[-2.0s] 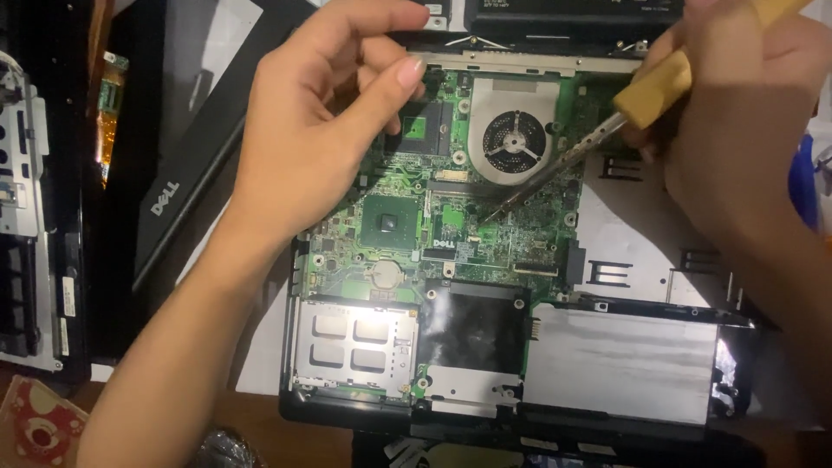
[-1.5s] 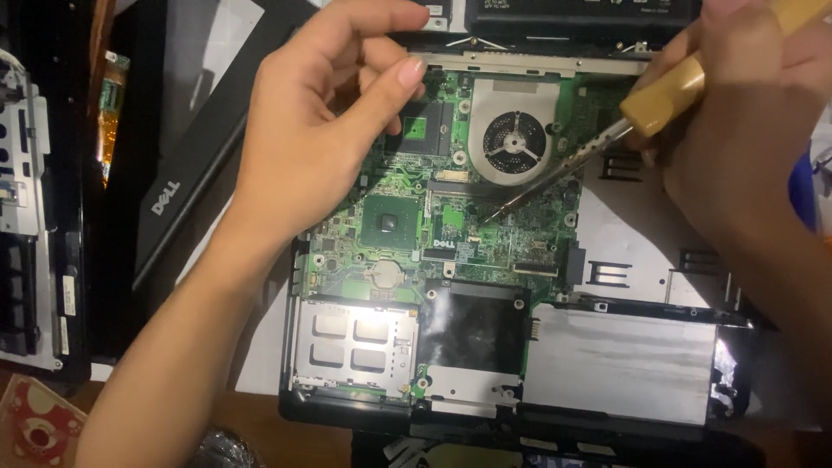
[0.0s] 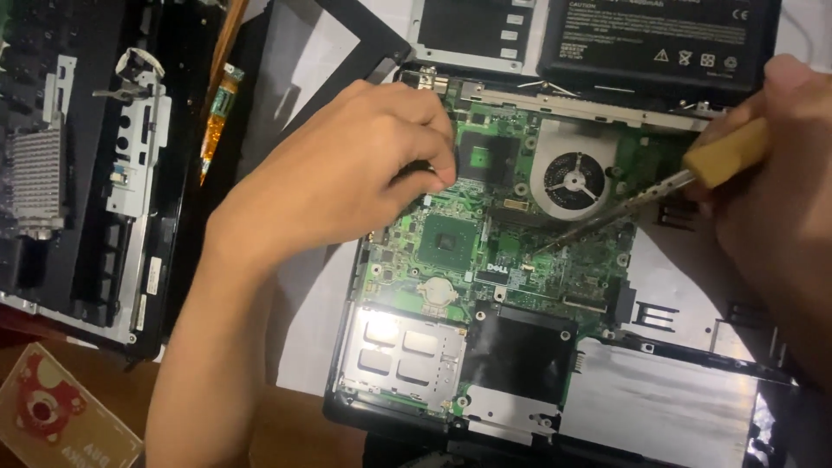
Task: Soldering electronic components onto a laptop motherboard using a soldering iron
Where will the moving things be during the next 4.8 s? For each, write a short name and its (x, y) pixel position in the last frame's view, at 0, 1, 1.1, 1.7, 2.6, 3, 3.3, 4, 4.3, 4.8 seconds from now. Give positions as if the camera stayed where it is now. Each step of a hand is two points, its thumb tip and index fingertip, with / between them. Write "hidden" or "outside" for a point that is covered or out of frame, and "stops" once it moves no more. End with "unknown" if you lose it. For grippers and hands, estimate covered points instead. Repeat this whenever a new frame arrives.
soldering iron with yellow wooden handle: (715, 161) (643, 133) (636, 137) (639, 139) (642, 137) (644, 136) (635, 144) (643, 152) stops
left hand: (438, 181)/(444, 192) (426, 96)/(430, 97) (428, 95)/(428, 96) (426, 94)/(427, 96) (450, 129)/(451, 74) (431, 120)/(469, 76) (424, 114)/(465, 71) (422, 114)/(466, 83) (421, 115)/(464, 85) (397, 123)/(462, 84)
right hand: (729, 106)/(723, 152) (653, 141)/(648, 116) (644, 142)/(639, 118) (646, 136)/(642, 122) (650, 134)/(652, 122) (652, 135)/(642, 124) (642, 141)/(637, 126) (654, 158)/(642, 136) stops

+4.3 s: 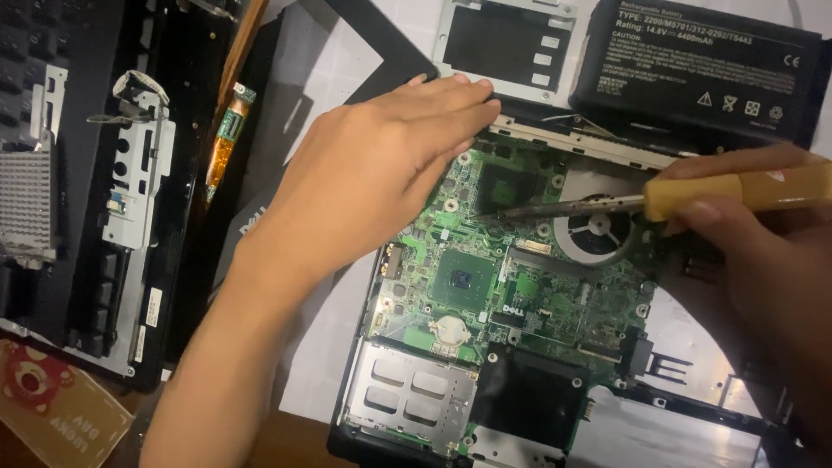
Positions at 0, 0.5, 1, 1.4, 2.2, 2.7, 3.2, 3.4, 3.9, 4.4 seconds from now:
soldering iron with yellow wooden handle: (675, 198) (675, 198) (676, 198) (675, 198) (675, 201) (675, 207) (675, 214) (675, 215) stops
left hand: (444, 141)/(494, 112) (417, 146)/(492, 111) (420, 144)/(492, 109) (423, 141)/(492, 108) (413, 144)/(493, 110) (418, 142)/(493, 111) (430, 143)/(494, 107) (426, 142)/(492, 108) (436, 143)/(494, 107) (443, 142)/(492, 110)
right hand: (685, 202)/(675, 181) (687, 207)/(675, 181) (691, 201)/(677, 178) (687, 199)/(673, 180) (680, 202)/(671, 182) (668, 209)/(684, 183) (671, 225)/(690, 192) (666, 232)/(690, 199) (673, 222)/(694, 198) (662, 227)/(698, 198)

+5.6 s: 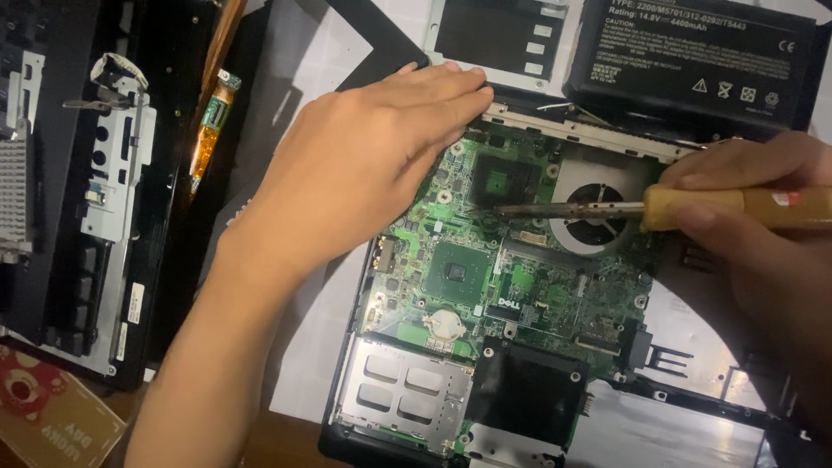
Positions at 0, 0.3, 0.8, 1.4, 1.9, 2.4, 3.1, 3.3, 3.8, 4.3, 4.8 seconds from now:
left hand: (436, 130)/(486, 95) (434, 130)/(488, 96) (433, 132)/(486, 94) (434, 130)/(484, 97) (434, 130)/(488, 96) (436, 133)/(486, 96) (416, 127)/(485, 93) (370, 141)/(480, 92) (439, 125)/(446, 123) (422, 163)/(410, 180) (403, 171)/(357, 211)
right hand: (669, 214)/(702, 186) (668, 205)/(703, 187) (671, 203)/(704, 188) (670, 206)/(702, 178) (668, 207)/(702, 185) (671, 202)/(698, 189) (669, 202)/(701, 187) (672, 201)/(702, 191) (670, 198)/(696, 189) (668, 198)/(683, 187) (663, 200)/(695, 190)

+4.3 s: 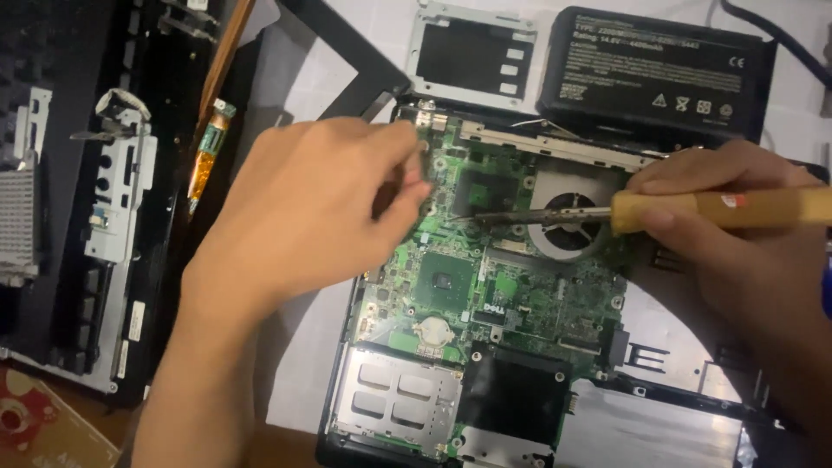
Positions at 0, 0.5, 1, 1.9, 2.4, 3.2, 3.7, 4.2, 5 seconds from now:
left hand: (407, 182)/(396, 197) (390, 189)/(347, 228) (391, 190)/(338, 229) stops

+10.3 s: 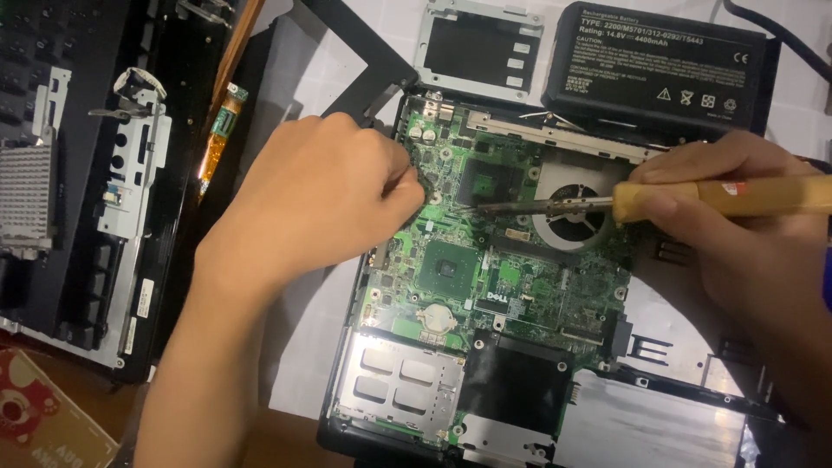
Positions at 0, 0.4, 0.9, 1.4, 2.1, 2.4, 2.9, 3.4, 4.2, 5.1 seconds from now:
right hand: (636, 195)/(646, 184) (635, 193)/(651, 185) (634, 192)/(651, 184) (635, 193)/(652, 187) (639, 190)/(655, 185) (637, 187)/(655, 182) (638, 187)/(653, 180) (637, 190)/(656, 185) (634, 207)/(661, 195) (644, 221)/(662, 199)

